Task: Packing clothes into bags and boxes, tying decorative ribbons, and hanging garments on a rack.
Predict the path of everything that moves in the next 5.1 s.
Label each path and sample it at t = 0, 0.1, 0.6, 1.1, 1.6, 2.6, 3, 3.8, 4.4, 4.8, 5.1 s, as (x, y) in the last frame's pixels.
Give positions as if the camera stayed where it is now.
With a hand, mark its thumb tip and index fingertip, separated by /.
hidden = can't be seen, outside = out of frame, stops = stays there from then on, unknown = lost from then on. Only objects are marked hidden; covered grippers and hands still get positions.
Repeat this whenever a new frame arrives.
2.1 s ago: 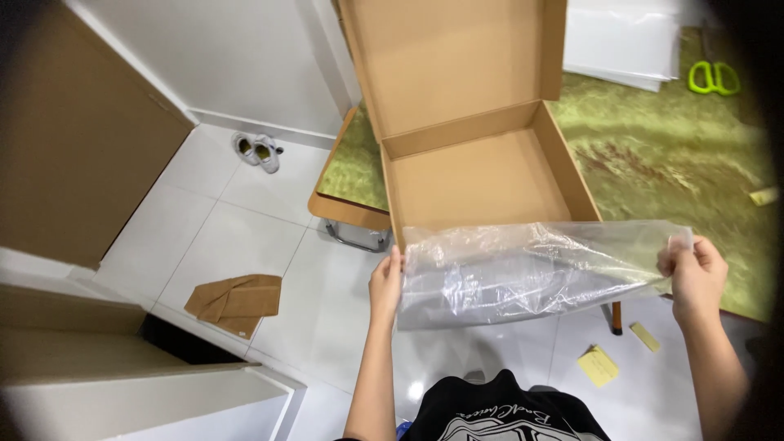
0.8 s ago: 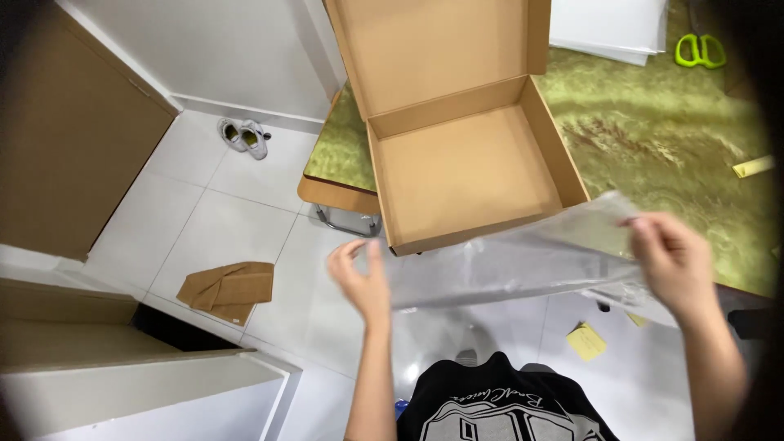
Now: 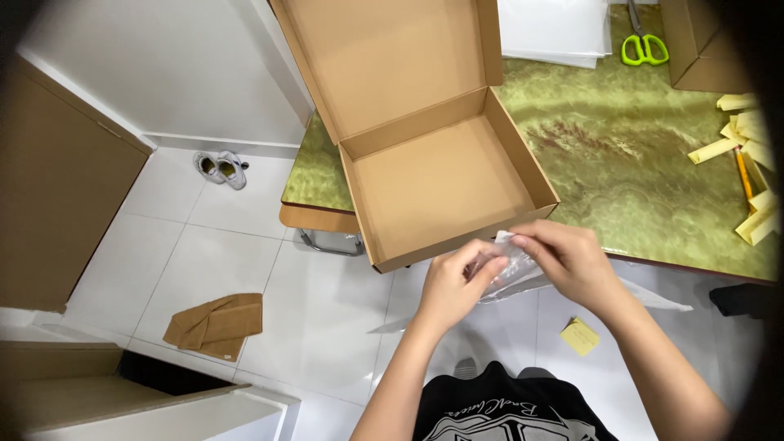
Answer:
clear plastic bag: (508, 272) (507, 272) (439, 259) (381, 260) (324, 288) (442, 241) (538, 191) (604, 94) (625, 31) (578, 14) (562, 6)
left hand: (503, 263)/(502, 258) (491, 281)/(491, 259) (416, 258)/(429, 265) (336, 234)/(368, 241) (224, 281)/(271, 278) (305, 253)/(305, 246) (407, 175)/(417, 163) outside outside outside outside
right hand: (517, 238)/(505, 237) (530, 229)/(517, 228) (529, 236)/(524, 223) (439, 268)/(421, 298) (379, 301)/(371, 312) (540, 166)/(531, 145) (704, 149)/(696, 143) (678, 146)/(664, 142) (717, 66)/(657, 76) (619, 76)/(613, 78) (624, 51)/(623, 55)

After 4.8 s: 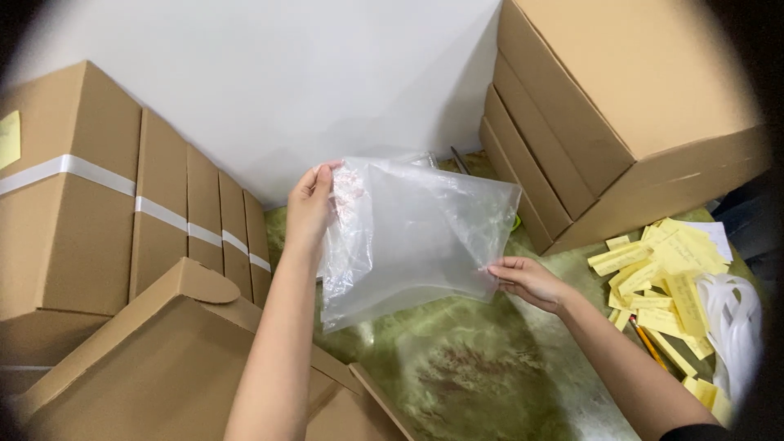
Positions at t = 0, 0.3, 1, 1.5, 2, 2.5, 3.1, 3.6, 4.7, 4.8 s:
clear plastic bag: (416, 239) (396, 200) (381, 216) stops
plain cardboard box: (172, 380) (172, 380) (172, 380) (172, 380) (172, 380) outside outside outside outside outside
left hand: (326, 171)/(334, 165) (311, 164)/(282, 161) (383, 267)/(385, 275) (394, 288)/(404, 278) outside outside outside outside outside outside
right hand: (490, 269)/(484, 267) (479, 215)/(479, 216) (452, 235)/(465, 224) (453, 238)/(464, 216) (296, 295)/(289, 247) (294, 294)/(307, 309) (354, 390)/(355, 389) outside outside outside/(465, 433)

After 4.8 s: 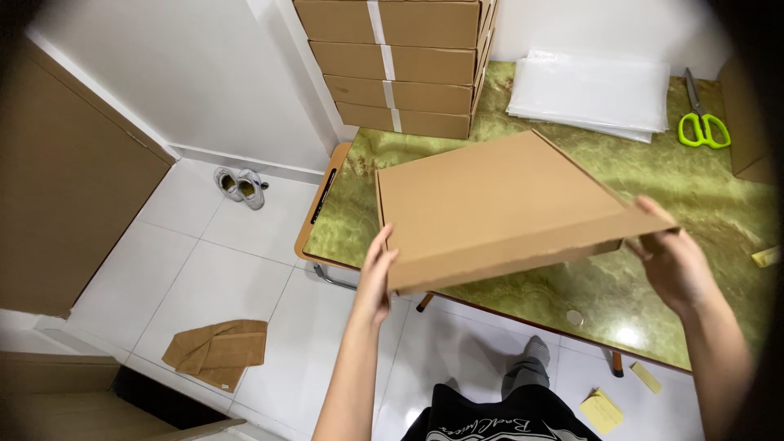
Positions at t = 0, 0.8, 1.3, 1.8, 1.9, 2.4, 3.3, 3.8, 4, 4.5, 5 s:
plain cardboard box: (502, 214) (529, 201) (523, 197) (521, 204) (522, 203) (520, 198) outside outside outside outside outside
left hand: (396, 251)/(389, 224) (359, 205)/(354, 178) (358, 201)/(350, 179) (348, 187)/(367, 166) (354, 187)/(369, 170) (390, 195)/(368, 162) outside outside outside outside outside/(782, 67)
right hand: (652, 230)/(639, 201) (732, 209)/(709, 173) (717, 181)/(718, 137) (724, 168)/(689, 147) (714, 173)/(678, 153) (670, 196)/(686, 155) outside outside outside outside outside

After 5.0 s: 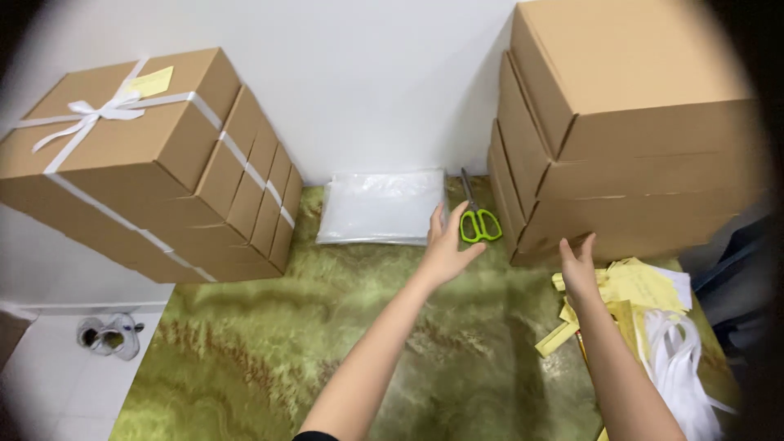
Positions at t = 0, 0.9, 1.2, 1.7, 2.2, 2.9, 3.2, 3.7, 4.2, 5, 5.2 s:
cardboard gift box with ribbon: (116, 123) (116, 123) (116, 123) (116, 123) (135, 125) outside (79, 369) (269, 374) (341, 350) (351, 345) (350, 346)
yellow paper note: (151, 83) (151, 83) (151, 83) (151, 83) (151, 83) (151, 83) (151, 83) (151, 83) (151, 83) (346, 307) (356, 305)
left hand: (484, 245)/(466, 202) (178, 228)/(172, 212) (144, 220)/(148, 202) (129, 218)/(146, 200) (90, 223)/(110, 204) outside outside outside/(159, 429) (243, 380)/(219, 361) (255, 377)/(229, 362) (254, 378)/(228, 362)
right hand: (563, 238)/(592, 232) (315, 245)/(315, 238) (226, 211)/(227, 205) (187, 175)/(205, 186) (152, 129)/(209, 134) (102, 255)/(100, 234) (180, 340)/(175, 316) (353, 391)/(352, 361) (422, 367)/(429, 359) (363, 307)/(377, 300) (372, 302)/(383, 291)

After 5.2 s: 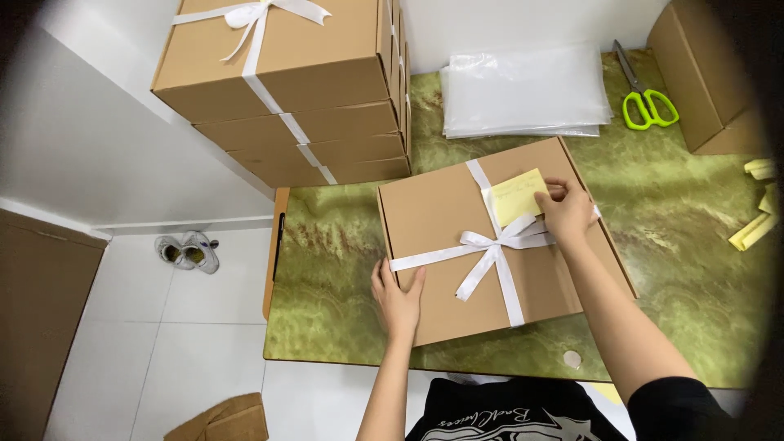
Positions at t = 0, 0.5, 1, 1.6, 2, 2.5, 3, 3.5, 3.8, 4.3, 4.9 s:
yellow paper note: (519, 197) (618, 217) outside outside outside outside outside outside outside outside outside
left hand: (425, 271)/(388, 257) (571, 242)/(561, 208) outside outside outside outside outside outside outside outside outside/(781, 302)
right hand: (536, 194)/(548, 182) (645, 213)/(647, 202) outside outside outside outside outside outside outside outside outside

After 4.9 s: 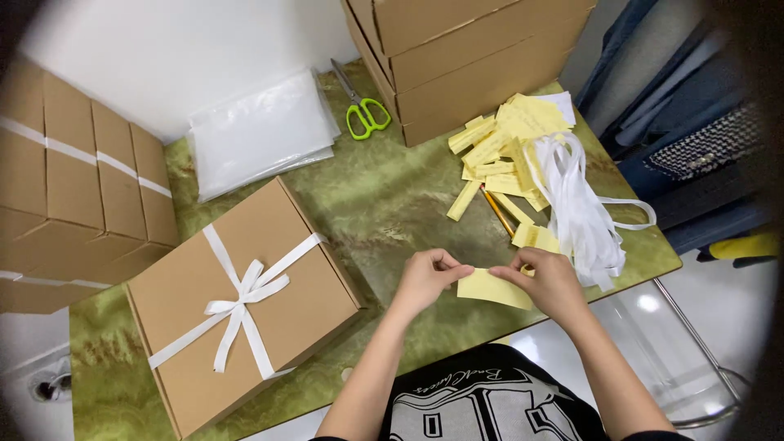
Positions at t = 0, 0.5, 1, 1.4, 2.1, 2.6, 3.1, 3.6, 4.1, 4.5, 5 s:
yellow paper note: (494, 288) (525, 305) (521, 303) (524, 262) (539, 216) hidden hidden hidden hidden hidden hidden
white ribbon: (241, 303) (241, 303) (241, 303) (241, 303) (241, 303) (241, 303) (241, 302) (251, 299) (208, 306) (205, 312) (216, 318)
left hand: (471, 274)/(463, 271) (513, 285)/(507, 278) (504, 285)/(499, 279) (458, 273)/(451, 271) (400, 283)/(400, 291) (266, 348)/(278, 352) (236, 332)/(236, 319) (257, 312)/(260, 312) (135, 354)/(147, 353) (137, 362)/(121, 351) (225, 342)/(216, 319)
right hand: (493, 274)/(510, 277) (529, 294)/(537, 294) (545, 301)/(552, 302) (557, 261)/(562, 261) (479, 269)/(481, 245) (342, 326)/(356, 330) (266, 299)/(266, 285) (269, 299)/(272, 292) (310, 259)/(314, 262) (266, 336)/(275, 316) (241, 354)/(245, 334)

